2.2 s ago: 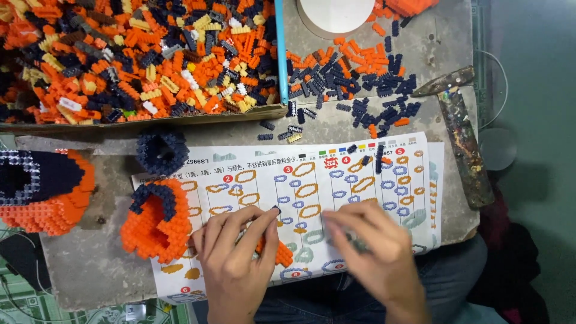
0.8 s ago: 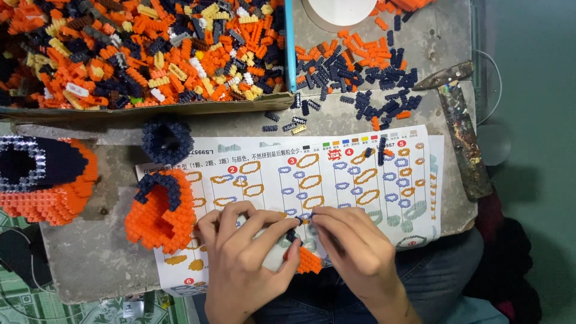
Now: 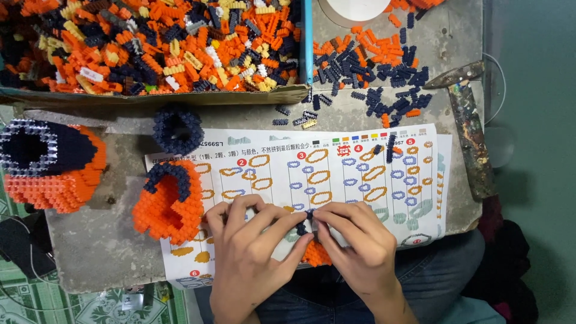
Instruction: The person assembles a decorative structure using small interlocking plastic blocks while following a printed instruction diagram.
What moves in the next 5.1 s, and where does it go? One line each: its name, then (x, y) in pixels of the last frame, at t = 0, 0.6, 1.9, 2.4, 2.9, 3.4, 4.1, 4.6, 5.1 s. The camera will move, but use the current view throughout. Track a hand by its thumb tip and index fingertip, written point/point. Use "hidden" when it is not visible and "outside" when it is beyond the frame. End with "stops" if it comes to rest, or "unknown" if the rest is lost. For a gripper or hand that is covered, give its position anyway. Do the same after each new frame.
orange and navy block ring assembly: (311, 241) (309, 241) (308, 239) (298, 237) (298, 244) (297, 226) (288, 186) (291, 193) (289, 198)
left hand: (307, 236)/(303, 216) (307, 236)/(302, 216) (302, 234)/(301, 213) (293, 233)/(293, 212) (295, 235)/(294, 215) (293, 220)/(290, 196) (293, 191)/(291, 171) (288, 195)/(287, 175) (295, 203)/(287, 181)
right hand: (318, 226)/(317, 214) (317, 226)/(317, 216) (316, 230)/(312, 212) (307, 220)/(305, 213) (305, 226)/(304, 213) (305, 212)/(304, 198) (304, 179)/(301, 172) (304, 185)/(299, 180) (301, 195)/(296, 183)

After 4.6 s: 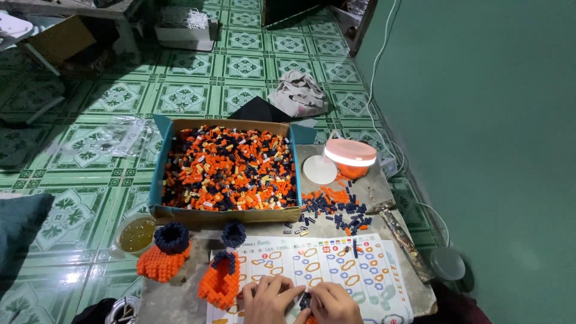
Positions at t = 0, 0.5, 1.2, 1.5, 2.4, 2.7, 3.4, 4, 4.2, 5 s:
orange and navy block ring assembly: (308, 308) (306, 307) (309, 312) (309, 313) (295, 300) (295, 302) (295, 307) (291, 306) (292, 305) (298, 306)
left hand: (306, 310)/(304, 294) (310, 308)/(304, 294) (307, 308)/(308, 288) (308, 308)/(308, 287) (292, 289)/(292, 273) (293, 292)/(294, 282) (291, 297)/(296, 288) stops
right hand: (317, 301)/(312, 294) (315, 303)/(310, 292) (318, 301)/(311, 292) (317, 302)/(312, 294) (331, 297)/(327, 285) (329, 298)/(326, 284) (339, 301)/(335, 287) (348, 247)/(348, 234) (353, 249)/(349, 239) (365, 261)/(366, 248)

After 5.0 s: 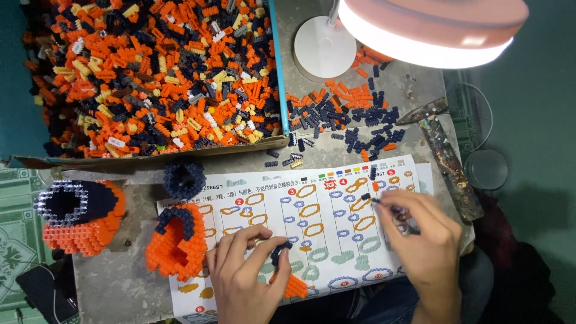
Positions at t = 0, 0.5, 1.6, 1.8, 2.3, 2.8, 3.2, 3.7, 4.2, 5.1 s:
orange and navy block ring assembly: (286, 270) (293, 276) (297, 281) (297, 280) (296, 279) (296, 279) (293, 279) (290, 280) (286, 277) (285, 246)
short navy block: (365, 196) (365, 196) (365, 196) (365, 196) (365, 196) (365, 196) (365, 196) (365, 196) (365, 196) (327, 249)
narrow navy block: (375, 201) (317, 254) (298, 254) (297, 254) (296, 253) (297, 251) hidden hidden hidden hidden
left hand: (283, 258)/(284, 244) (288, 265)/(288, 249) (289, 265)/(287, 259) (288, 265)/(288, 257) (288, 263)/(287, 255) (288, 261)/(288, 254) (287, 260)/(286, 250) (287, 263)/(284, 254) (287, 273)/(280, 251) (297, 271)/(281, 253)
right hand: (381, 214)/(385, 198) (321, 268)/(318, 253) (306, 269)/(304, 255) (305, 268)/(303, 255) (304, 269)/(301, 256) (305, 268)/(303, 249) (307, 277)/(298, 254) (314, 286)/(306, 268) (343, 261)/(340, 253) (337, 261)/(331, 246)

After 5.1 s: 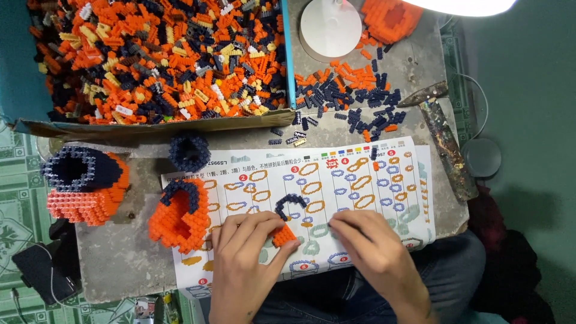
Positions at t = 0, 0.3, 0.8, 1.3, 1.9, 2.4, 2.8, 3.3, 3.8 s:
short navy block: (330, 222) (302, 226) (288, 218) (287, 219) hidden hidden hidden hidden hidden
right hand: (337, 236)/(333, 222) (313, 242)/(305, 226) (299, 235)/(290, 221) (299, 236)/(289, 222) (300, 237)/(290, 224) (334, 233)/(328, 220) (365, 220)/(363, 206) (382, 176)/(383, 150) (393, 172)/(369, 151)

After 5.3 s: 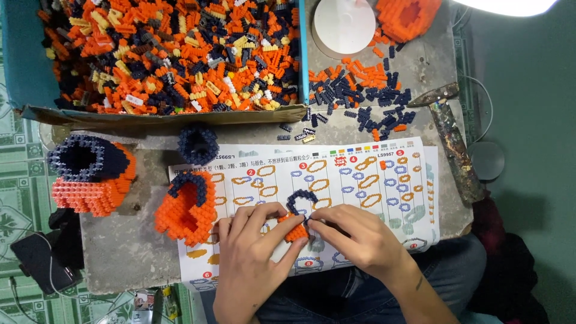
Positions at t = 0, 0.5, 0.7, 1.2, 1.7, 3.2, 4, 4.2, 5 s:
orange and navy block ring assembly: (298, 216) (297, 215) (297, 216) (296, 215) (282, 210) (288, 211) (290, 216) stops
left hand: (302, 241)/(299, 220) (303, 242)/(299, 221) (302, 242)/(299, 220) (302, 241)/(299, 220) (289, 235)/(283, 214) (283, 238)/(288, 215) (293, 233)/(296, 218) stops
right hand: (318, 234)/(314, 224) (319, 234)/(312, 221) (322, 233)/(310, 220) (319, 242)/(308, 220) (330, 149)/(323, 138) (405, 131)/(395, 119) (363, 202)/(358, 183) (329, 229)/(325, 218) (324, 237)/(319, 225)

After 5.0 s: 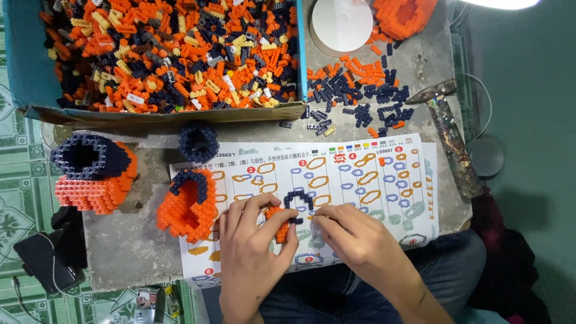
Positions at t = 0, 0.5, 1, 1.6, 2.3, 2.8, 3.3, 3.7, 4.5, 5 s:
orange and navy block ring assembly: (289, 214) (289, 214) (288, 214) (288, 214) (288, 216) (288, 216) (287, 217) (292, 216) (317, 232) (316, 234)
left hand: (291, 231)/(294, 214) (291, 230)/(292, 214) (291, 231)/(293, 215) (291, 231)/(292, 215) (290, 230)/(292, 216) (291, 231)/(291, 215) (290, 232)/(291, 216) (291, 231)/(284, 209) (317, 252)/(311, 217) (319, 252)/(311, 215)
right hand: (323, 233)/(317, 221) (311, 227)/(305, 217) (313, 230)/(303, 217) (313, 231)/(304, 221) (310, 230)/(302, 219) (312, 232)/(304, 223) (312, 232)/(304, 219) (326, 231)/(320, 216) (337, 246)/(336, 234) (334, 248)/(332, 236)

